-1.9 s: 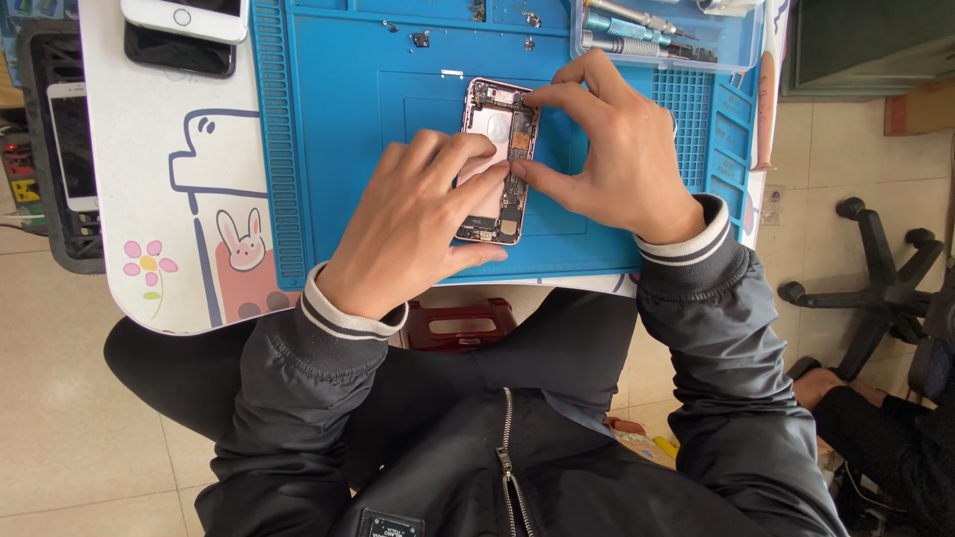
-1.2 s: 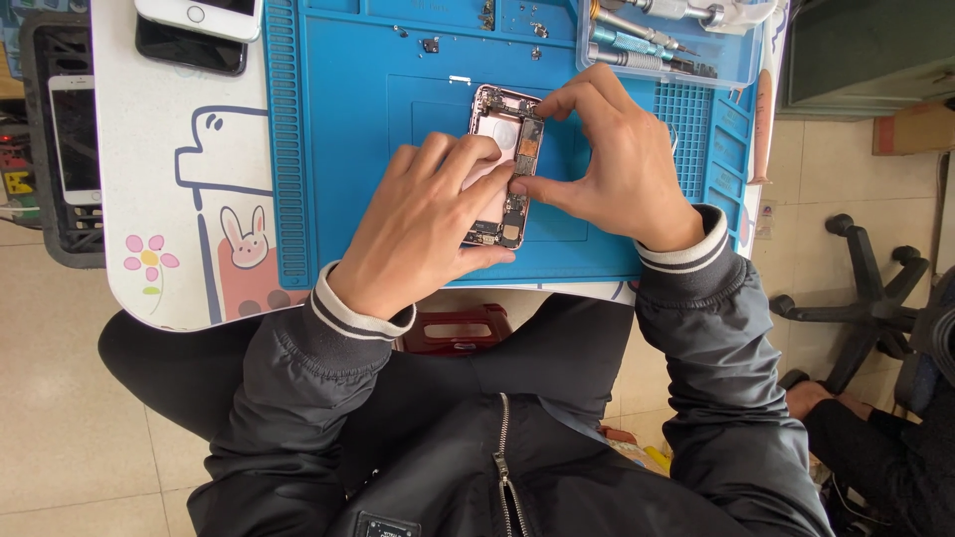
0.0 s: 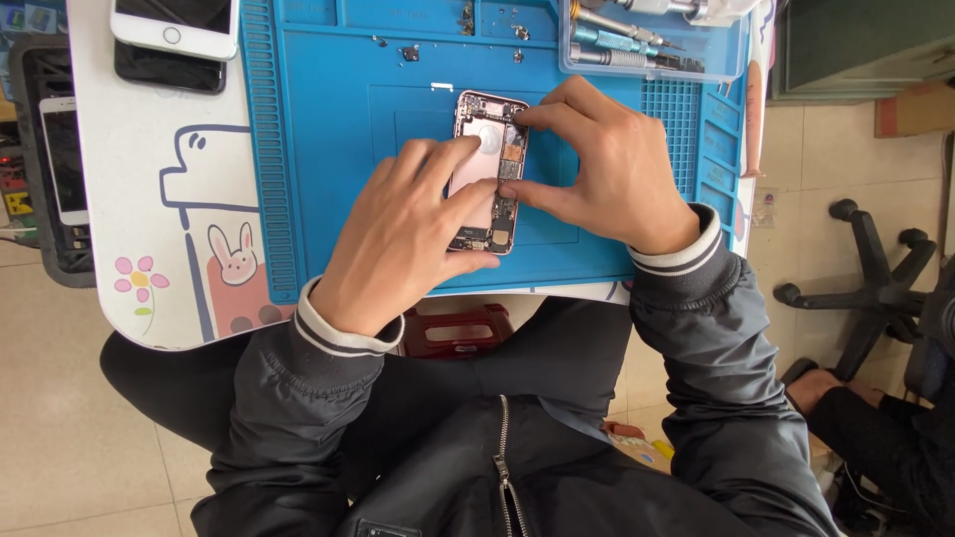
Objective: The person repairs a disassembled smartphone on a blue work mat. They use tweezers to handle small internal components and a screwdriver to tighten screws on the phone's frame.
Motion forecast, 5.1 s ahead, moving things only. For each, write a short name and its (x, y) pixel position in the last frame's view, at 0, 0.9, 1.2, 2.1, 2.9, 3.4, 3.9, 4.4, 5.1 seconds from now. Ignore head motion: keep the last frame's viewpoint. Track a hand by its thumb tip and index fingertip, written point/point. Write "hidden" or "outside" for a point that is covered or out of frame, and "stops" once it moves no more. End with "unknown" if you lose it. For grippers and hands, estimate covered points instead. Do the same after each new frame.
left hand: (494, 261)/(484, 188) (500, 262)/(495, 174) (505, 263)/(490, 172) (507, 266)/(484, 176) (506, 265)/(487, 171) (509, 265)/(488, 171) (507, 266)/(486, 167) (510, 267)/(490, 173) (492, 262)/(500, 186)
right hand: (497, 186)/(517, 115) (500, 189)/(514, 126) (504, 182)/(517, 125) (502, 182)/(511, 113) (511, 175)/(508, 123) (517, 172)/(519, 118) (506, 187)/(517, 113) stops

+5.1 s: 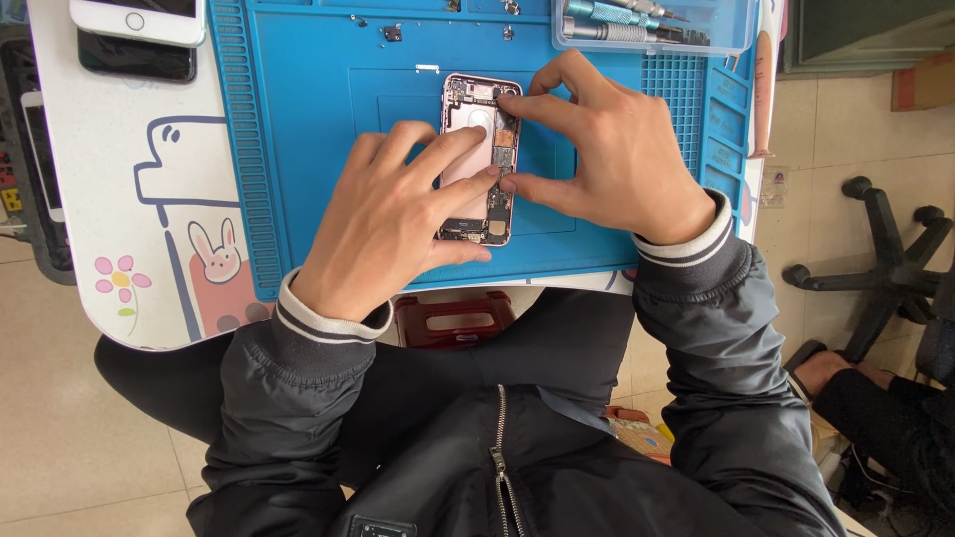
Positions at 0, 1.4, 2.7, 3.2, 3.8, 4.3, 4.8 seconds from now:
left hand: (485, 253)/(491, 173) (475, 256)/(480, 206) (487, 257)/(463, 205) (485, 261)/(481, 181) (492, 257)/(481, 181) (491, 260)/(485, 183) (492, 261)/(483, 156)
right hand: (497, 178)/(505, 98) (501, 164)/(497, 109) (500, 164)/(498, 142) (499, 177)/(505, 142) (495, 175)/(502, 156) (495, 179)/(504, 175) (498, 170)/(524, 182)

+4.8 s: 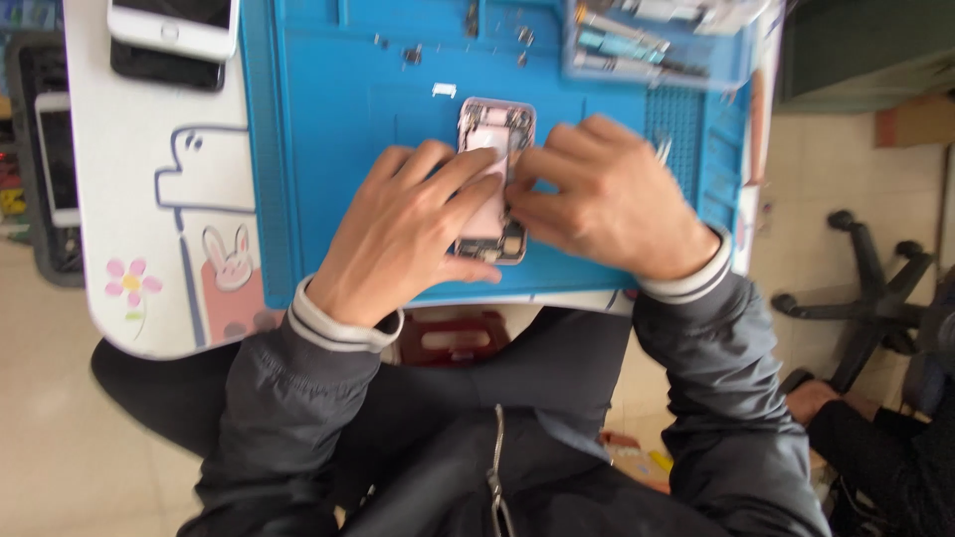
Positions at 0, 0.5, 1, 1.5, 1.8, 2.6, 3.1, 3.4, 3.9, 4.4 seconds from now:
open pink smartphone chassis: (492, 180) (494, 182) (495, 185) (496, 189) (497, 226) (485, 218) (481, 197) (495, 203) stops
left hand: (496, 278)/(492, 176) (513, 252)/(481, 151) (509, 243)/(485, 154) (508, 246)/(493, 159) (531, 263)/(481, 172) (499, 200)/(475, 129) (473, 167)/(444, 175) (491, 174)/(456, 189) (496, 182)/(465, 189) (492, 174)/(481, 139)
right hand: (506, 190)/(531, 203) (506, 199)/(522, 197) (503, 201)/(535, 201) (511, 255)/(541, 238) (477, 303)/(540, 240) (501, 266)/(526, 209) (505, 188)/(499, 185) (506, 188)/(510, 191) (515, 187)/(515, 187) (514, 184)/(506, 177)

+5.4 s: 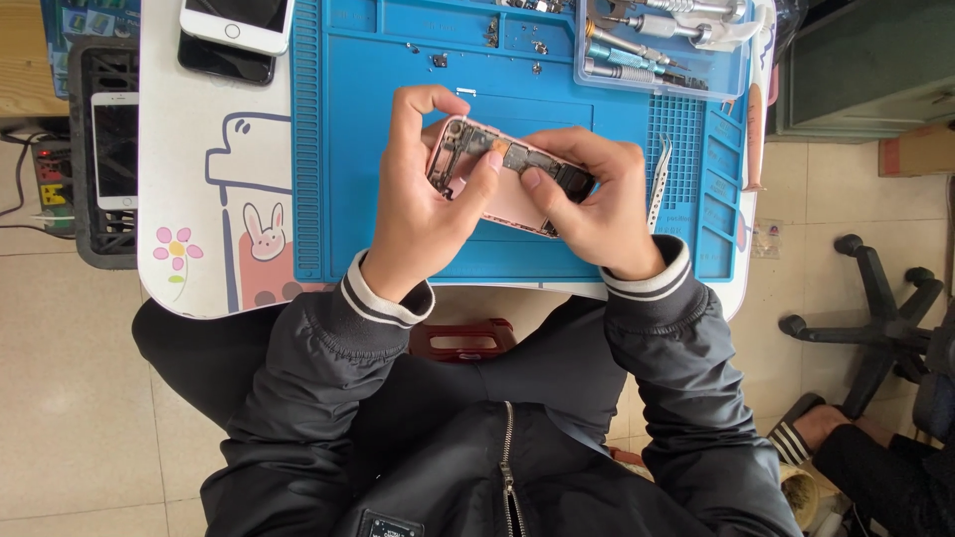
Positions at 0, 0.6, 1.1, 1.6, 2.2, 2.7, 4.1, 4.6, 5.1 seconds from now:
open pink smartphone chassis: (509, 178) (502, 178) (487, 173) (496, 175) stops
curved metal tweezers: (660, 185) (670, 173) (569, 129) (566, 141) stops
left hand: (499, 151)/(462, 121) (509, 151)/(500, 97) (492, 141)/(481, 91) (498, 146)/(482, 87) (504, 153)/(485, 84) (504, 151)/(488, 85) (513, 154)/(491, 128) (515, 157)/(493, 129) (511, 157)/(480, 114)
right hand: (528, 170)/(520, 151) (672, 176)/(678, 188) (550, 122)/(554, 113) (539, 135)/(545, 133) (537, 134)/(542, 130) (535, 134)/(540, 131) (552, 135)/(547, 130) stops

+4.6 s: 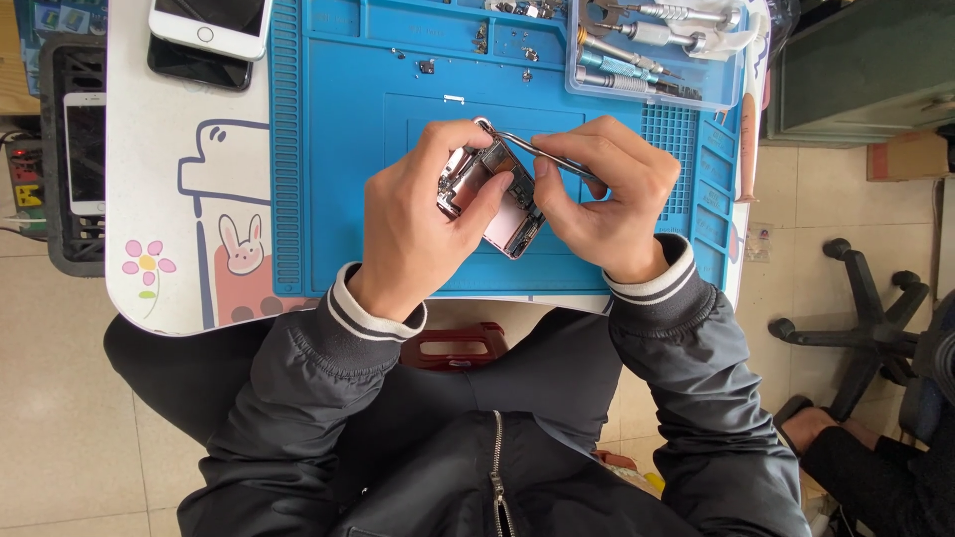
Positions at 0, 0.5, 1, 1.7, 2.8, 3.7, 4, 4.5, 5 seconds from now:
open pink smartphone chassis: (492, 188) (490, 188) (486, 188) (489, 191) (499, 229) (455, 164) (484, 169) (502, 188) (506, 193)
curved metal tweezers: (552, 157) (555, 156) (535, 152) (584, 133) (577, 170) (570, 179) (585, 174) (595, 179) (599, 196)
left hand: (505, 171)/(483, 143) (501, 171)/(469, 127) (495, 165)/(469, 121) (486, 156)/(484, 117) (507, 185)/(514, 153) (404, 130)/(383, 91) (436, 140)/(409, 117) (481, 156)/(473, 150) (493, 168)/(484, 157)
right hand: (543, 151)/(535, 147) (547, 151)/(538, 147) (551, 147)/(535, 151) (581, 129)/(582, 112) (529, 169)/(526, 169) (530, 182)/(529, 160) (530, 164)/(530, 149) (517, 177)/(523, 155) (524, 183)/(524, 175)

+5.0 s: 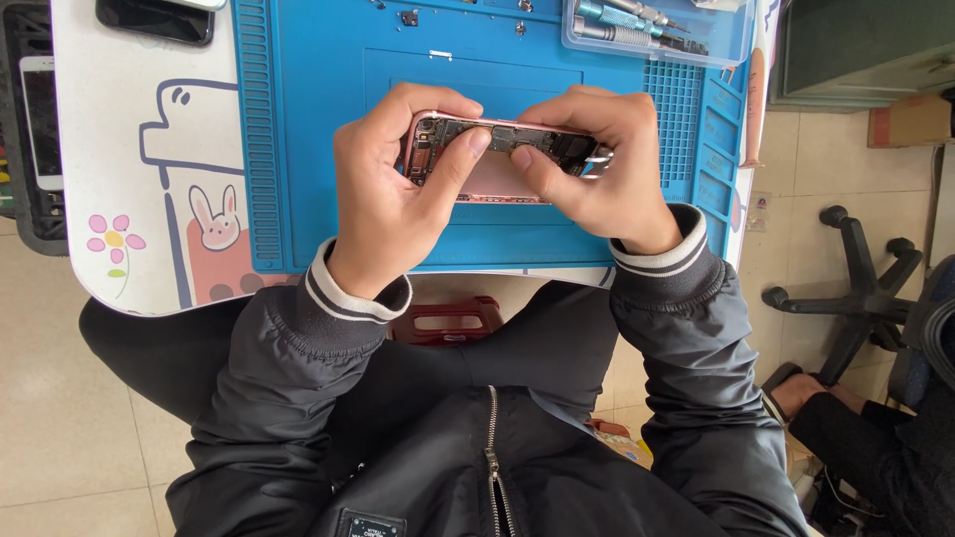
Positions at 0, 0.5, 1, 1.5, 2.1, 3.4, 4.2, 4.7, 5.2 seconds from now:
open pink smartphone chassis: (498, 158) (503, 161) (486, 172) (481, 172) (490, 175) (486, 179) (482, 178) stops
curved metal tweezers: (598, 161) (588, 173) (538, 206) (685, 125) (682, 186) stops
left hand: (483, 130)/(473, 118) (487, 138)/(470, 132) (480, 160)/(475, 159) (476, 160)/(471, 163) (487, 159)/(478, 163) (490, 174)/(471, 169) (497, 170)/(463, 172) (499, 174)/(462, 175) (485, 170)/(467, 167)
right hand: (518, 148)/(517, 138) (523, 148)/(524, 144) (508, 156)/(495, 160) (626, 166)/(649, 75) (776, 92)/(765, 105) (480, 160)/(494, 169) (485, 159)/(488, 165) (488, 153)/(487, 164) (470, 183)/(476, 168)

